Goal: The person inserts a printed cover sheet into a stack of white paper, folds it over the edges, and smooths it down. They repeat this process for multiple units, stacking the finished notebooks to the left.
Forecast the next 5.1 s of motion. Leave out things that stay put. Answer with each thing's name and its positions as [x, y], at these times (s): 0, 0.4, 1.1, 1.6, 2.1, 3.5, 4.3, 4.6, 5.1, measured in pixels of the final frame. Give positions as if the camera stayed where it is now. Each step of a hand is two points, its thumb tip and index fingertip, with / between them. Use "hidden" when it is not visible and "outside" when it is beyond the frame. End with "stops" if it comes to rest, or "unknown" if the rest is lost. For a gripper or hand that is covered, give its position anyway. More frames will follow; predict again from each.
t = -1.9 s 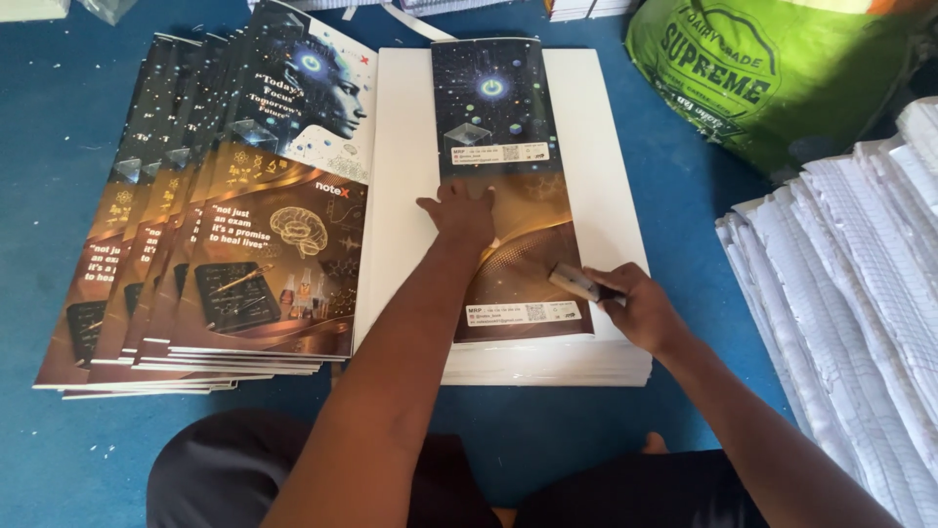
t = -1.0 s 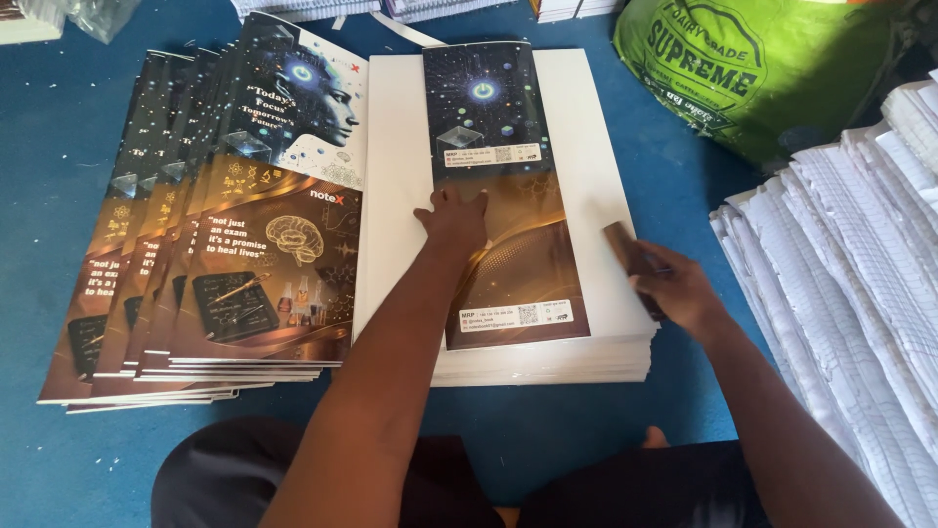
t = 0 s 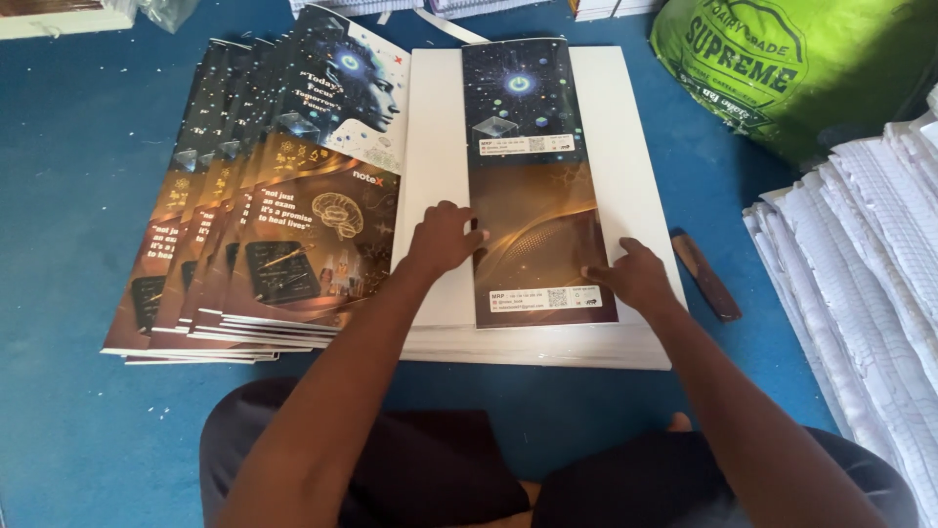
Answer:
printed notebook cover sheet: [533, 180] [496, 172] [382, 165] [335, 172] [337, 168] [198, 167] [194, 187] [197, 184] [190, 171]
bunch of folded notebook covers: [271, 205] [271, 205] [271, 205] [271, 205] [271, 205] [229, 209] [221, 214] [221, 212] [216, 205]
left hand: [484, 236]/[474, 223] [479, 246]/[465, 234] [306, 138]/[290, 158] [315, 186]/[281, 164] [313, 200]/[242, 191] [164, 213]/[112, 198] [198, 235]/[155, 197] [206, 245]/[168, 187] [219, 219]/[166, 165]
right hand: [581, 272]/[625, 241] [538, 256]/[546, 225] [337, 211]/[377, 162] [383, 257]/[399, 228] [477, 251]/[488, 233] [475, 260]/[494, 232] stops

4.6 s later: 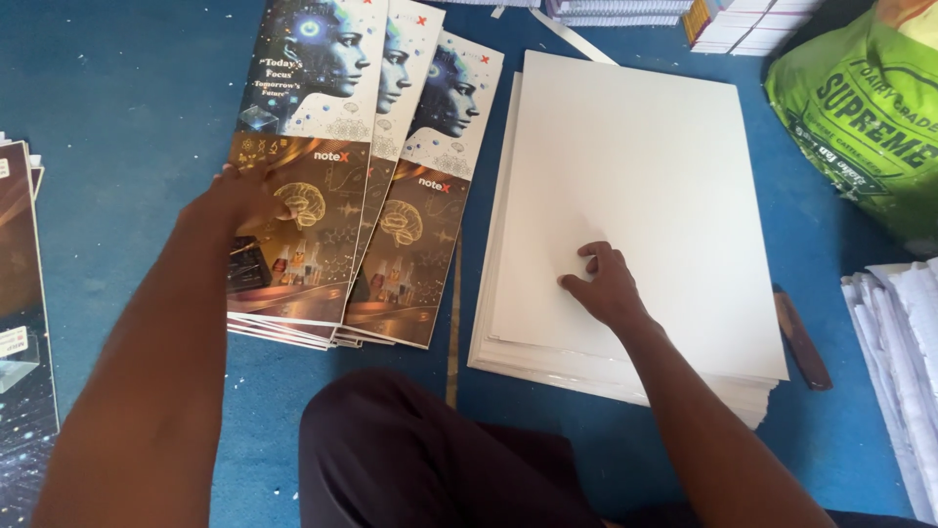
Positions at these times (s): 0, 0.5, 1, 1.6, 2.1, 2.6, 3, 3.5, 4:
printed notebook cover sheet: [300, 153] [298, 139] [300, 143] [292, 129] stops
printed notebook cover sheet: [633, 207] [633, 207] [633, 207] [633, 207] [633, 207] [630, 210] [635, 210] [639, 205] [658, 214]
bunch of folded notebook covers: [312, 183] [310, 176] [311, 180] [305, 169] [301, 160] stops
left hand: [298, 216]/[268, 150] [318, 193]/[271, 127] [320, 199]/[278, 138] [324, 169]/[276, 114] [445, 189]/[428, 201] [508, 267]/[493, 254] [508, 279]/[496, 257] [499, 255]/[485, 248] [531, 258]/[525, 234]
right hand: [562, 281]/[585, 254] [563, 283]/[588, 255] [562, 284]/[586, 256] [560, 281]/[584, 255] [580, 274]/[584, 265] [742, 344]/[773, 294] [753, 353]/[762, 357] [789, 329]/[774, 320] [810, 341]/[808, 317]

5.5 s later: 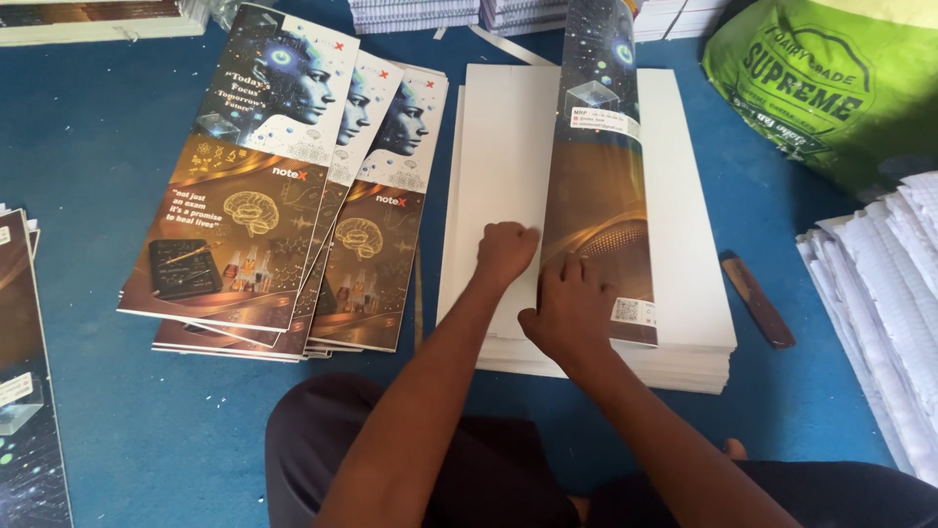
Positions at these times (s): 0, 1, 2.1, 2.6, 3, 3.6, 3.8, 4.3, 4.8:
printed notebook cover sheet: [601, 176] [582, 180] [579, 188] [576, 191] [575, 194] stops
left hand: [535, 234]/[525, 259] [544, 251]/[520, 260] [546, 233]/[506, 217] [515, 220]/[502, 211] [512, 221]/[504, 214] [509, 222]/[501, 215] [508, 222]/[501, 215] [513, 215]/[515, 210] [510, 217]/[515, 206]
right hand: [537, 317]/[552, 277] [587, 230]/[635, 189] [595, 188]/[619, 149] [589, 188]/[619, 151] [583, 191]/[613, 152] [573, 194]/[603, 155] stops

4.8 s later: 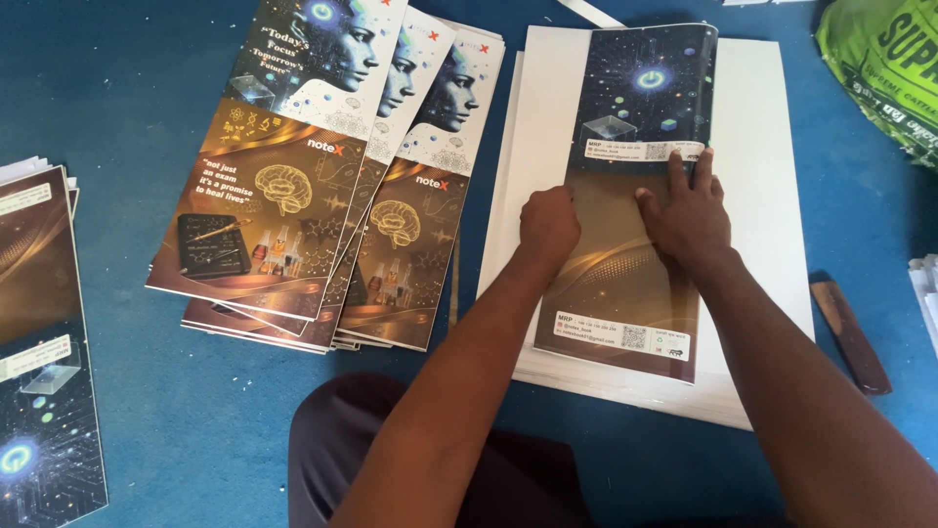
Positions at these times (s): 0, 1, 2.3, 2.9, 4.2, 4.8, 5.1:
wooden creasing stick: [850, 336] [850, 336] hidden [847, 334] [723, 208] [725, 112] [725, 73]
left hand: [563, 211]/[571, 197] [565, 216]/[571, 199] [608, 230]/[601, 190] [615, 259]/[613, 190] stops
right hand: [638, 193]/[679, 151] [635, 195]/[675, 154] [740, 217]/[749, 194] [833, 338]/[867, 302] [734, 236]/[716, 193] [736, 143]/[727, 102] [735, 111]/[730, 74]

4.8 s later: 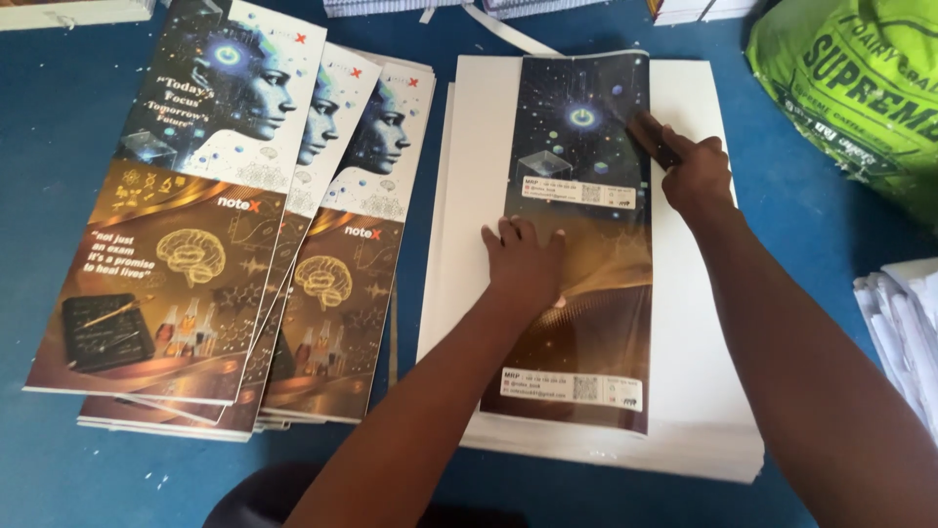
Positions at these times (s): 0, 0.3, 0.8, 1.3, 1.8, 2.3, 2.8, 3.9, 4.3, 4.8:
wooden creasing stick: [658, 144] [656, 101] [651, 76] [652, 127] [657, 207] [661, 286] [664, 365] [709, 411] [677, 408] [700, 413]
left hand: [562, 303]/[556, 229] [561, 304]/[558, 230] [561, 304]/[557, 232] [563, 303]/[558, 229] [561, 300]/[556, 229] [564, 300]/[556, 226] [562, 299]/[555, 226] [559, 291]/[550, 222] [558, 282]/[549, 212] [552, 282]/[534, 216]
right hand: [677, 167]/[664, 126] [674, 133]/[665, 96] [660, 110]/[659, 64] [665, 148]/[654, 107] [664, 218]/[653, 174] [669, 298]/[658, 249] [677, 364]/[652, 319] [698, 405]/[685, 355] [684, 399]/[654, 365] [693, 407]/[677, 356]

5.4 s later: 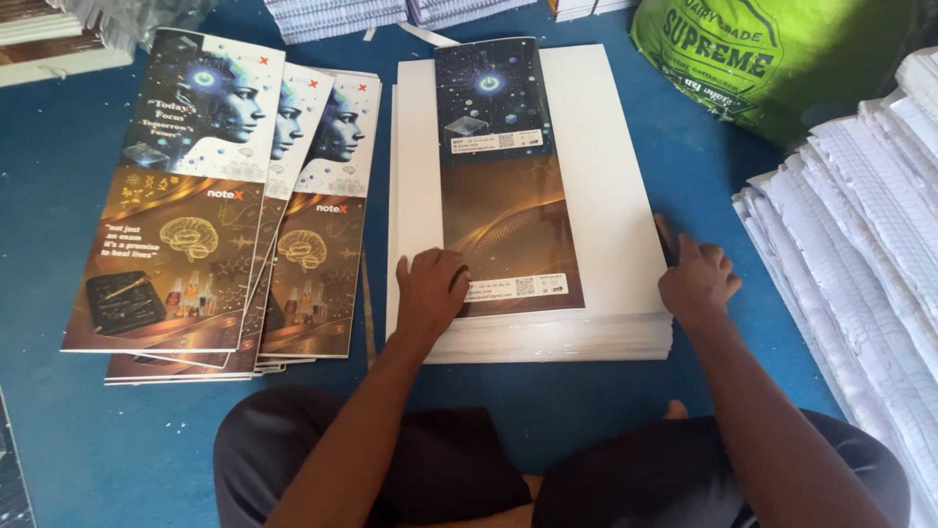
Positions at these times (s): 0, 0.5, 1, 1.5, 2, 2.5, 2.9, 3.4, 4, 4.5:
wooden creasing stick: [670, 246] [679, 257] [679, 257] [679, 257] [679, 257] [679, 257] [703, 260] [695, 255] stops
printed notebook cover sheet: [503, 170] [503, 170] [503, 169] [487, 167] [424, 140] [329, 162] [298, 186] [300, 194] stops
left hand: [464, 276]/[460, 261] [468, 287]/[462, 267] [479, 273]/[474, 263] [541, 238]/[521, 224] [404, 213]/[403, 164] [260, 224]/[254, 179] [226, 261]/[216, 234] [245, 263]/[220, 233] [398, 265]/[382, 251] [400, 260]/[405, 257]
right hand: [674, 271]/[686, 232] [615, 265]/[624, 258] [560, 288]/[561, 270] [537, 292]/[530, 262] [579, 282]/[591, 248] [647, 249]/[679, 241] [668, 255]/[718, 224] [644, 260]/[674, 258] [659, 245]/[669, 244] [665, 244]/[670, 246]

